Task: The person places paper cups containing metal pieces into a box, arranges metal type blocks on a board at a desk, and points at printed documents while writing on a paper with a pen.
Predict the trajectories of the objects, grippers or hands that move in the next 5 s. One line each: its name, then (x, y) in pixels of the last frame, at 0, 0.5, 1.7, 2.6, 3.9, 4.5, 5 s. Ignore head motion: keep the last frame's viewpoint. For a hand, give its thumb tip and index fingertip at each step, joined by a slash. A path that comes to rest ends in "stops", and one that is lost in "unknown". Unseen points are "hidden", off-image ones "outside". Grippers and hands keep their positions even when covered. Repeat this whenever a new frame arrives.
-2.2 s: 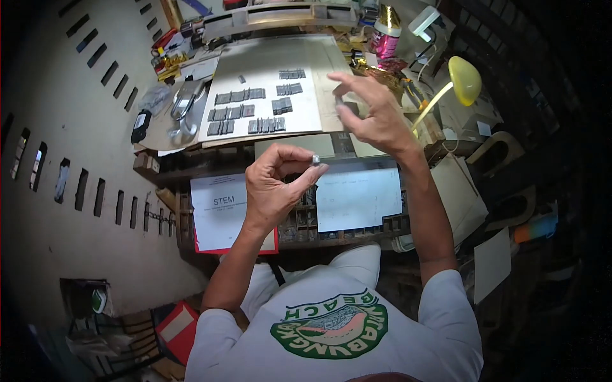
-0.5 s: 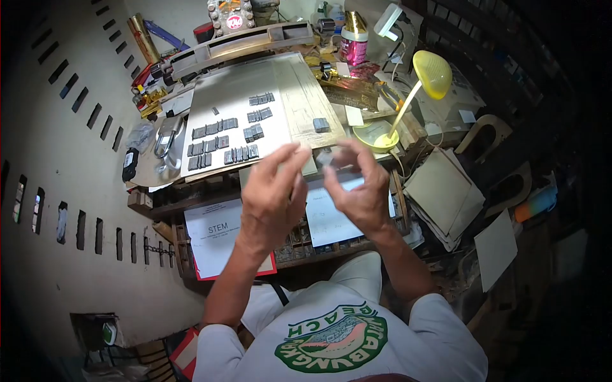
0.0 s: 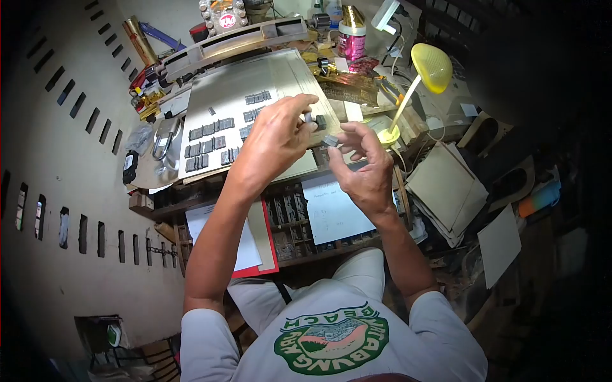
small bunch of metal type pieces: (331, 141) (312, 145) (304, 127) (308, 134) hidden hidden hidden
left hand: (308, 133)/(316, 106) (307, 162)/(307, 129) (307, 139)/(298, 97) (304, 139)/(304, 120) (309, 130)/(300, 95) (308, 126)/(305, 86) (309, 122)/(306, 88)
right hand: (334, 154)/(343, 125) (326, 161)/(322, 143) (329, 123)/(327, 90) (322, 117)/(316, 80) (321, 104)/(318, 91) (329, 118)/(323, 93) (323, 126)/(310, 93)

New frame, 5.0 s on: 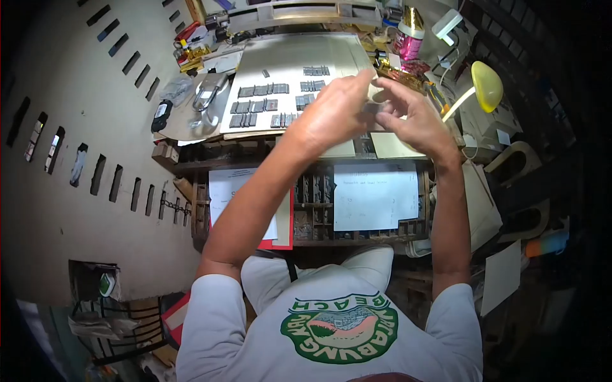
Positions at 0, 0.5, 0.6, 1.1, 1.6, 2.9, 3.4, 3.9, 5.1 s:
row of metal type with spacers: (317, 71) (317, 71) (317, 71) (317, 71) (317, 71) (317, 71) (317, 71) (317, 71) (302, 53)
left hand: (370, 116)/(374, 81) (344, 230)/(342, 218) (328, 255)/(321, 245) (302, 272)/(285, 262) (309, 310)/(312, 302) (317, 255)/(312, 253) (289, 285)/(298, 277) (272, 76)/(282, 61) (282, 54)/(289, 47)
right hand: (382, 123)/(374, 87) (387, 127)/(394, 94) (384, 128)/(391, 98) (404, 151)/(406, 135) (344, 285)/(341, 282) (326, 256)/(330, 256) (367, 264)/(362, 258) (341, 71)/(335, 57) (326, 53)/(324, 47)

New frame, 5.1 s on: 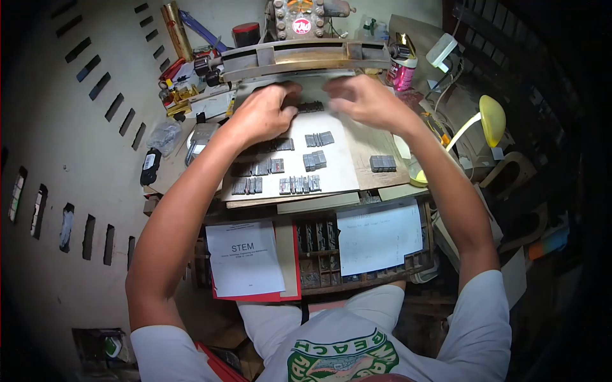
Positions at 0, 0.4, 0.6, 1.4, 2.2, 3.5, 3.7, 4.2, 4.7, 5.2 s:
grey block of metal type: (382, 163) (382, 163) (387, 163) (303, 109) hidden (291, 122) (272, 127) (268, 132) stops
single small metal type piece: (267, 125) (267, 125) (267, 125) hidden (306, 119) hidden hidden hidden hidden hidden
left hand: (287, 109)/(293, 99) (244, 130)/(261, 117) (229, 131)/(246, 118) (252, 127)/(254, 114) (291, 126)/(294, 112) (262, 122)/(267, 116) (242, 131)/(248, 123) (230, 135)/(240, 122) outside outside
right hand: (336, 106)/(332, 97) (380, 159)/(397, 154) (375, 165)/(395, 152) (296, 122)/(316, 110) (337, 113)/(349, 107) (301, 117)/(296, 112) (284, 121)/(280, 116) (325, 126)/(330, 129) (308, 129)/(318, 124) (396, 279)/(397, 280)

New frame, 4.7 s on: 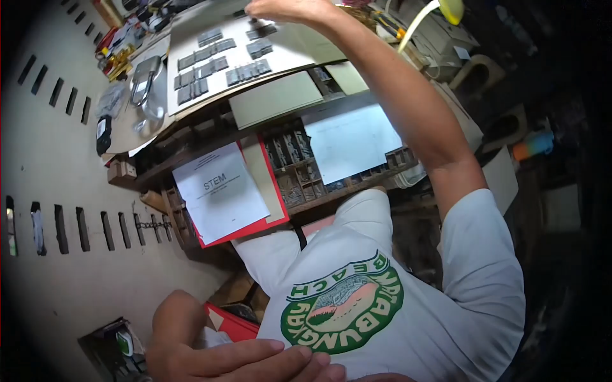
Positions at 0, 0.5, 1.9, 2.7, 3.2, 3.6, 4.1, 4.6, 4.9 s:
red folder with printed STEM sheet: (228, 192) (228, 192) (228, 192) (228, 192) (228, 187) (245, 187) stops
left hand: outside outside (239, 248)/(242, 240) (233, 228)/(216, 222) (232, 210)/(203, 203) (249, 209)/(215, 204) (254, 218)/(223, 211) stops
right hand: (251, 14)/(261, 11) (389, 156)/(390, 158) (390, 181)/(381, 188) (370, 186)/(374, 193) (365, 190)/(373, 191) (370, 188)/(378, 190) (369, 195)/(378, 193) (369, 146)/(384, 135) (376, 152)/(377, 154)

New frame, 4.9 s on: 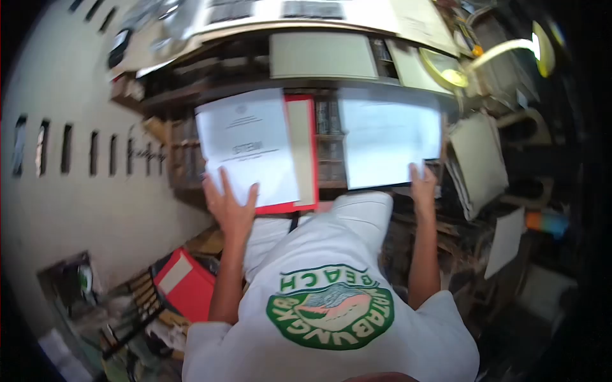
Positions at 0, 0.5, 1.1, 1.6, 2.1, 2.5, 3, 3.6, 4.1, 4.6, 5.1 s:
white handwritten sheet of paper: (387, 137) (368, 153) (363, 155) (364, 151) (370, 146) stops
left hand: (254, 188)/(222, 170) (255, 191)/(224, 172) (256, 190)/(228, 171) (253, 187)/(222, 169) (252, 192)/(222, 172) (270, 207)/(257, 178) outside outside outside (250, 375)/(239, 374) (274, 223)/(281, 209)
right hand: (411, 167)/(411, 168) (396, 189)/(391, 191) (404, 190)/(390, 196) (399, 187)/(387, 191) (420, 183)/(416, 181) (424, 214)/(423, 210) outside outside outside (444, 307)/(445, 290) (468, 252)/(475, 228)

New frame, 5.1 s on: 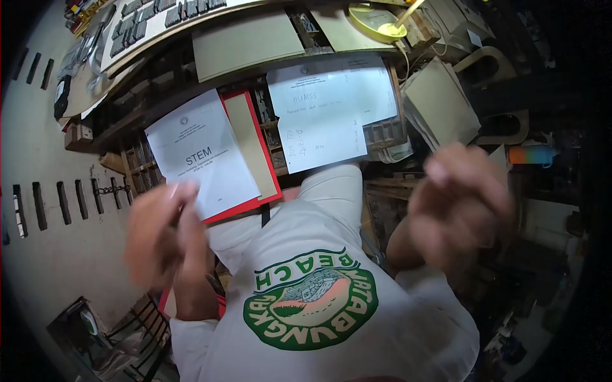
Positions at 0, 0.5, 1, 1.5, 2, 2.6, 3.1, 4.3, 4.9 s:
left hand: (190, 213)/(185, 196) (215, 184)/(199, 169) (208, 184)/(193, 169) (232, 199)/(227, 184) (223, 201)/(212, 185) (224, 204)/(213, 186) (224, 201)/(214, 185) (237, 200)/(227, 185) (215, 107)/(189, 89)
right hand: (429, 194)/(428, 161) (304, 139)/(307, 118) (298, 137)/(301, 115) (285, 137)/(284, 116) (294, 141)/(296, 115) (297, 146)/(300, 120) (298, 145)/(300, 119) (307, 144)/(311, 122) (303, 63)/(307, 46)

